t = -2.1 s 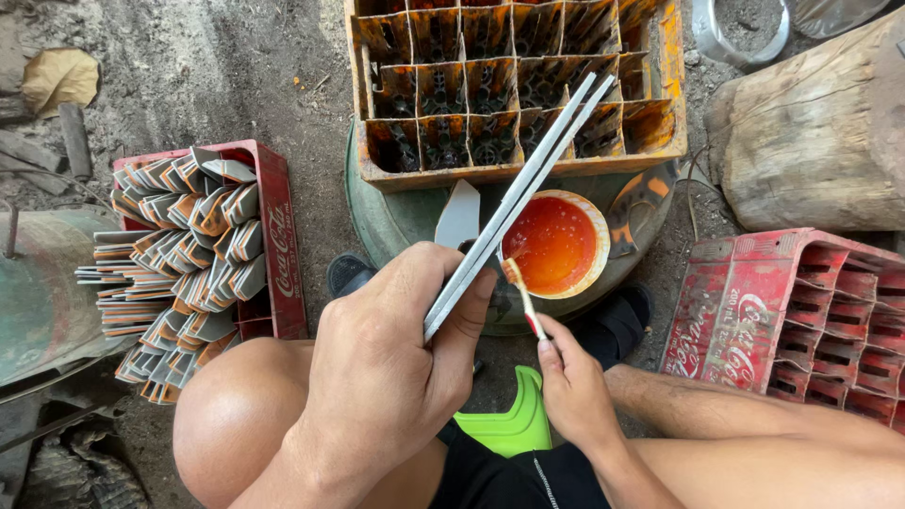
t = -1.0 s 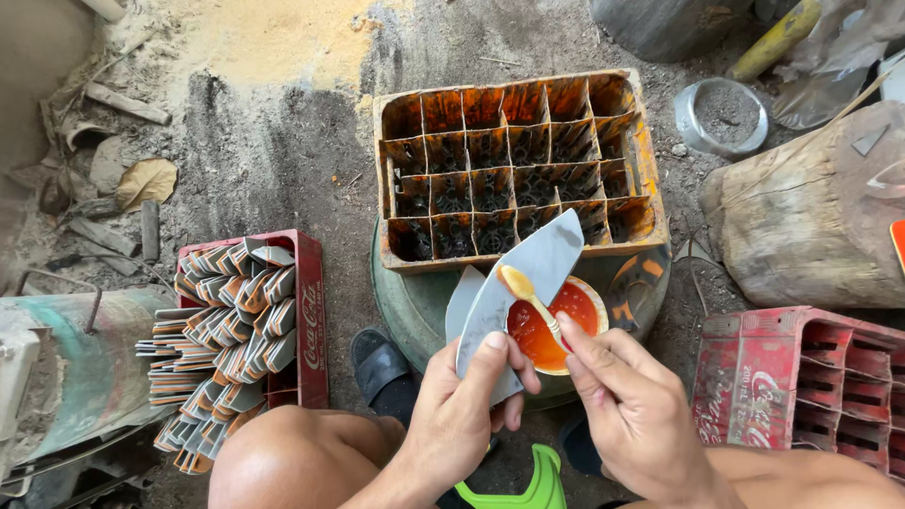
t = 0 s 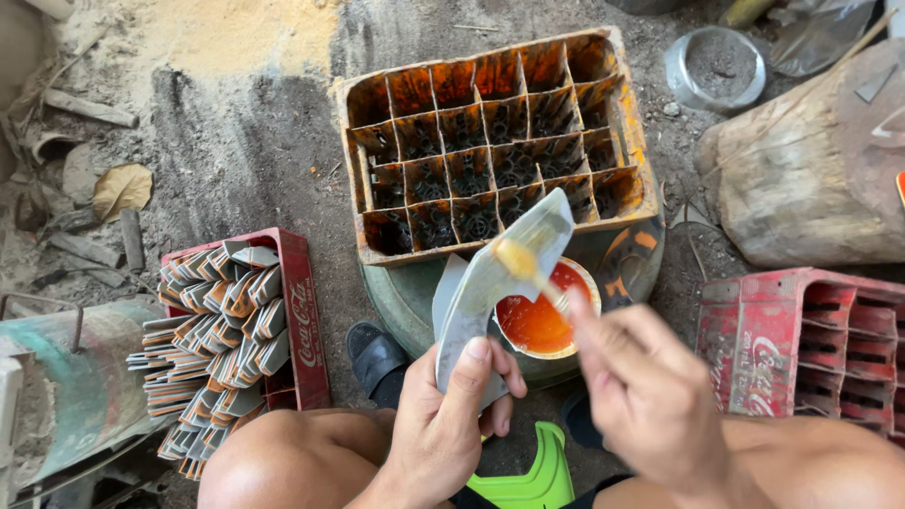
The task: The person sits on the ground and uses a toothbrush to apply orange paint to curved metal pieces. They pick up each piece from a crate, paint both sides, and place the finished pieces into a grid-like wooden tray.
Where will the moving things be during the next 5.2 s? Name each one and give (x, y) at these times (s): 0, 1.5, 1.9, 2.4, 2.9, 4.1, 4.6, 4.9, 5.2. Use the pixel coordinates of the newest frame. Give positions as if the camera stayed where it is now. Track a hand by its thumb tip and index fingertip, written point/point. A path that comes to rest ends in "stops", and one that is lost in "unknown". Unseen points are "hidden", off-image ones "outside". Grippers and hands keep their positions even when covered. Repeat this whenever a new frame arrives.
white and red toothbrush: (557, 297) (587, 293) (571, 296) (552, 328) (564, 281) (568, 299) (773, 225) (633, 289) (584, 334)
pair of grey curved metal pieces: (488, 276) (476, 273) (478, 286) (482, 294) (475, 289) (469, 280) (506, 307) (522, 312) (516, 310)
left hand: (475, 344)/(504, 371) (452, 337)/(491, 365) (400, 341)/(496, 366) (377, 346)/(497, 368) (378, 341)/(492, 364) (400, 329)/(478, 361) (450, 395)/(456, 371) (488, 381)/(459, 328) (485, 381)/(458, 322)
right hand: (583, 337)/(573, 286) (641, 337)/(617, 292) (600, 342)/(588, 297) (591, 358)/(566, 317) (596, 345)/(573, 302) (608, 326)/(596, 271) (777, 278)/(786, 230) (685, 323)/(665, 281) (648, 371)/(597, 329)

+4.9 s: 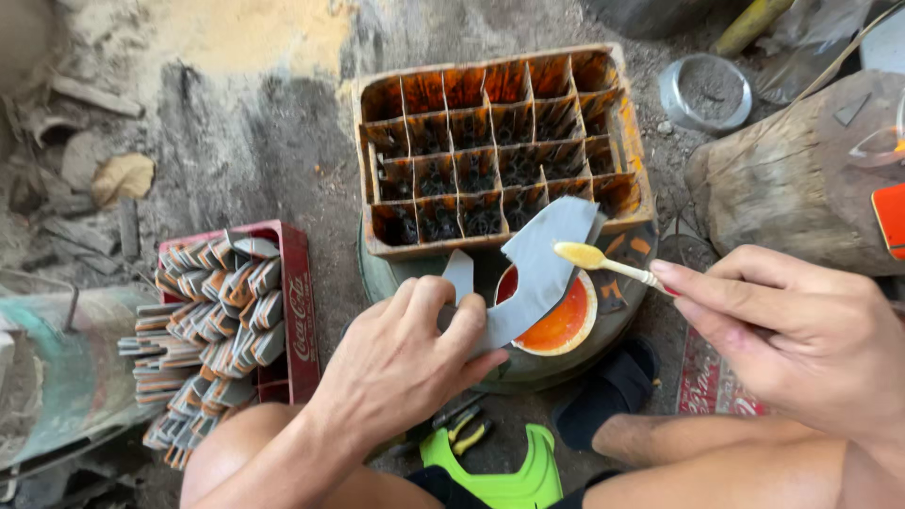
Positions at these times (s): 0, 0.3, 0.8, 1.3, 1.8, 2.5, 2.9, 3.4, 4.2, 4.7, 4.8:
white and red toothbrush: (641, 276) (592, 319) (610, 307) (679, 219) (588, 261) (660, 211) (545, 338) (568, 292) (812, 287) (562, 359) (598, 296)
pair of grey curved metal pieces: (534, 293) (529, 291) (546, 289) (549, 282) (535, 276) (528, 267) (509, 260) (496, 248) (517, 269) (525, 341) (534, 306)
left hand: (499, 358)/(474, 306) (496, 359)/(474, 299) (499, 367)/(482, 314) (504, 361)/(483, 311) (498, 343)/(478, 298) (496, 344)/(468, 292) (492, 353)/(440, 283) (423, 302)/(420, 239) (438, 312)/(443, 227) (493, 362)/(485, 230) (513, 356)/(473, 230)
right hand: (689, 309)/(672, 267) (652, 356)/(605, 312) (663, 331)/(627, 287) (700, 265)/(697, 215) (614, 309)/(602, 260) (664, 268)/(664, 218) (609, 367)/(578, 325) (585, 340)/(552, 293) (657, 336)/(675, 320) (558, 386)/(597, 369) (562, 359)/(612, 354)

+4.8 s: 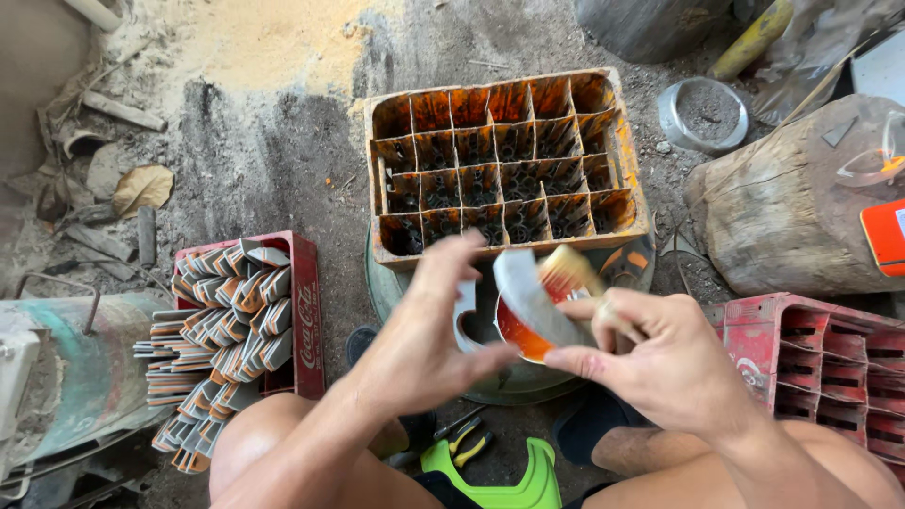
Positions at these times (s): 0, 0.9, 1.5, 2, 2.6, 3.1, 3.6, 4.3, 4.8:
white and red toothbrush: (600, 300) (544, 315) (544, 351) (695, 283) (563, 342) (609, 267) (580, 314) (599, 280) (572, 299)
pair of grey curved metal pieces: (537, 308) (399, 274) (414, 268) (470, 308) (509, 358) (516, 361) (511, 364) (485, 351) (477, 351)
left hand: (516, 357)/(479, 233) (449, 333)/(437, 275) (452, 318)/(452, 270) (487, 351)/(504, 312) (513, 426)/(546, 379) (527, 453)/(556, 402) (526, 457)/(550, 399) (510, 440)/(530, 387) (500, 435)/(520, 375)
right hand: (565, 360)/(613, 356) (568, 342)/(557, 317) (567, 370)/(557, 358) (718, 311)/(698, 280) (590, 356)/(570, 320) (646, 307)/(639, 270) (624, 339)/(601, 305) (621, 325)/(618, 287) (603, 338)/(592, 300)

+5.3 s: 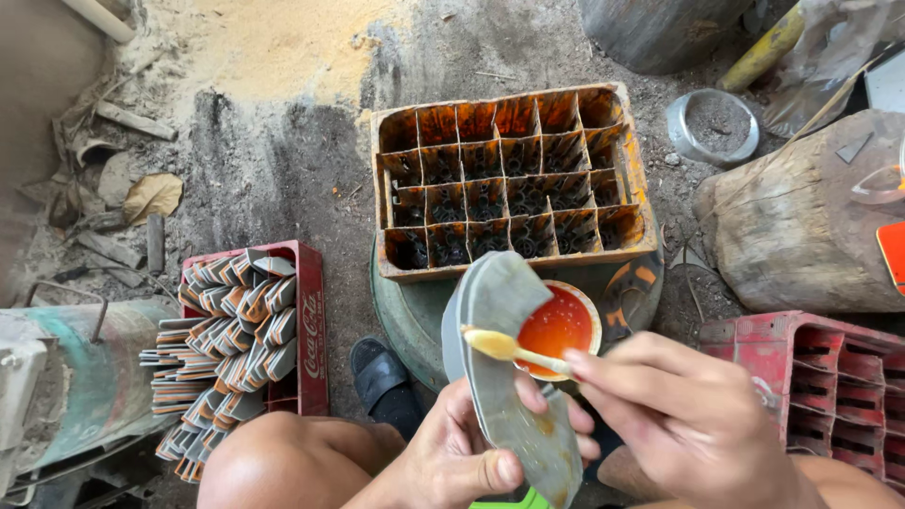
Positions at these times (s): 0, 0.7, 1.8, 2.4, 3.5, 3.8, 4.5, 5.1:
white and red toothbrush: (557, 366) (595, 295) (576, 334) (651, 264) (609, 282) (601, 295) (645, 255) (664, 273)
pair of grey curved metal pieces: (498, 376) (507, 380) (505, 314) (509, 314) (508, 319) (509, 322) (508, 318) (555, 368)
left hand: (508, 462)/(538, 405) (509, 480)/(543, 419) (466, 375)/(478, 298) (449, 356)/(478, 303) (458, 364)/(476, 303) (460, 365)/(479, 307) (448, 360)/(474, 305) (497, 411)/(535, 346)
right hand: (589, 378)/(574, 345) (629, 327)/(618, 288) (608, 362)/(586, 325) (679, 295)/(674, 261) (647, 315)/(632, 279) (632, 320)/(618, 288) (674, 287)/(672, 255) (630, 365)/(594, 280)

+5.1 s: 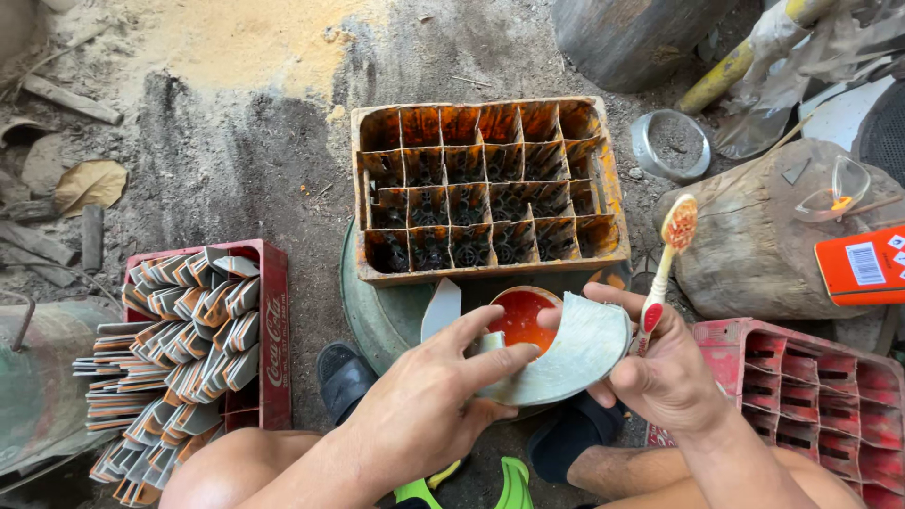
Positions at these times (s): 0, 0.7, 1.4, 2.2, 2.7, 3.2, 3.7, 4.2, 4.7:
white and red toothbrush: (660, 280) (661, 240) (709, 221) (753, 251) (713, 251) (640, 302) (770, 258) (728, 276) (554, 328)
pair of grey curved metal pieces: (552, 370) (552, 357) (336, 108) (375, 115) (387, 116) stops
black and orange curved metal piece: (605, 280) (605, 280) (605, 280) (605, 280) (605, 280) (605, 280) (613, 280) (670, 295) (472, 408)
left hand: (493, 414)/(535, 349) (491, 399)/(480, 281) (341, 111)/(322, 99) (393, 48)/(339, 76) (301, 6)/outside (462, 328)/(422, 318) (613, 305)/(601, 300) (650, 339)/(640, 326) (444, 462)/(445, 431)
right hand: (628, 368)/(590, 285) (656, 300)/(605, 254) (712, 249)/(654, 217) (745, 301)/(698, 253) (713, 279)/(657, 256) (622, 354)/(619, 315) (728, 299)/(732, 299) (743, 307)/(747, 290) (579, 357)/(562, 323)

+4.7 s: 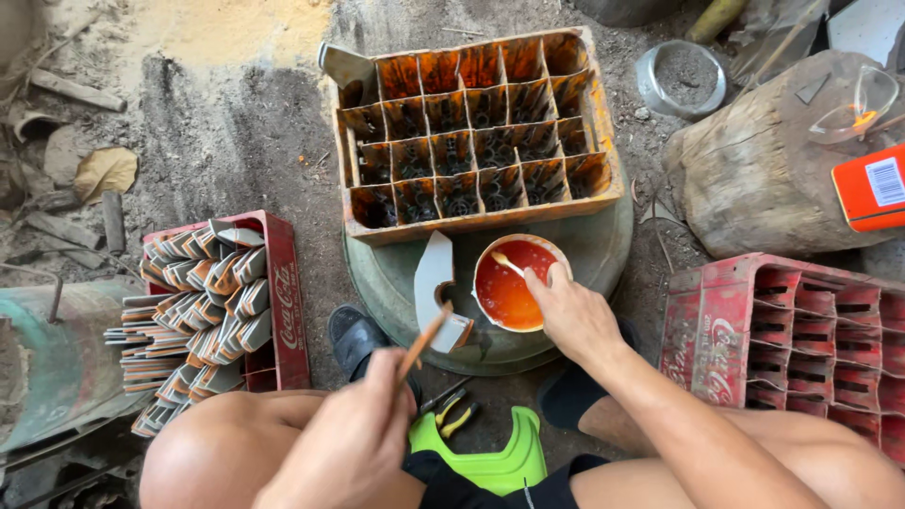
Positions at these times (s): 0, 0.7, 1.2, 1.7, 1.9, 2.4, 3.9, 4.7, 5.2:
white and red toothbrush: (525, 274) (521, 300) (488, 327) (663, 275) (580, 278) (519, 244) (508, 291) (449, 312) (438, 346)
black and orange curved metal piece: (421, 344) (363, 263) (377, 256) (385, 242) (437, 263) (441, 263) (429, 257) (428, 263) (423, 273)
left hand: (400, 396)/(401, 368) (345, 318)/(345, 280) (359, 312)/(356, 276) (371, 298)/(376, 282) (425, 317)/(434, 302) (429, 320)/(438, 307) (403, 325)/(408, 319) (333, 331)/(410, 317) (289, 349)/(405, 326)
right hand: (549, 300)/(533, 269) (538, 323)/(528, 296) (499, 350)/(491, 330) (702, 308)/(661, 272) (597, 310)/(595, 272) (523, 291)/(520, 249) (537, 307)/(520, 273) (489, 336)/(462, 295) (485, 355)/(450, 326)

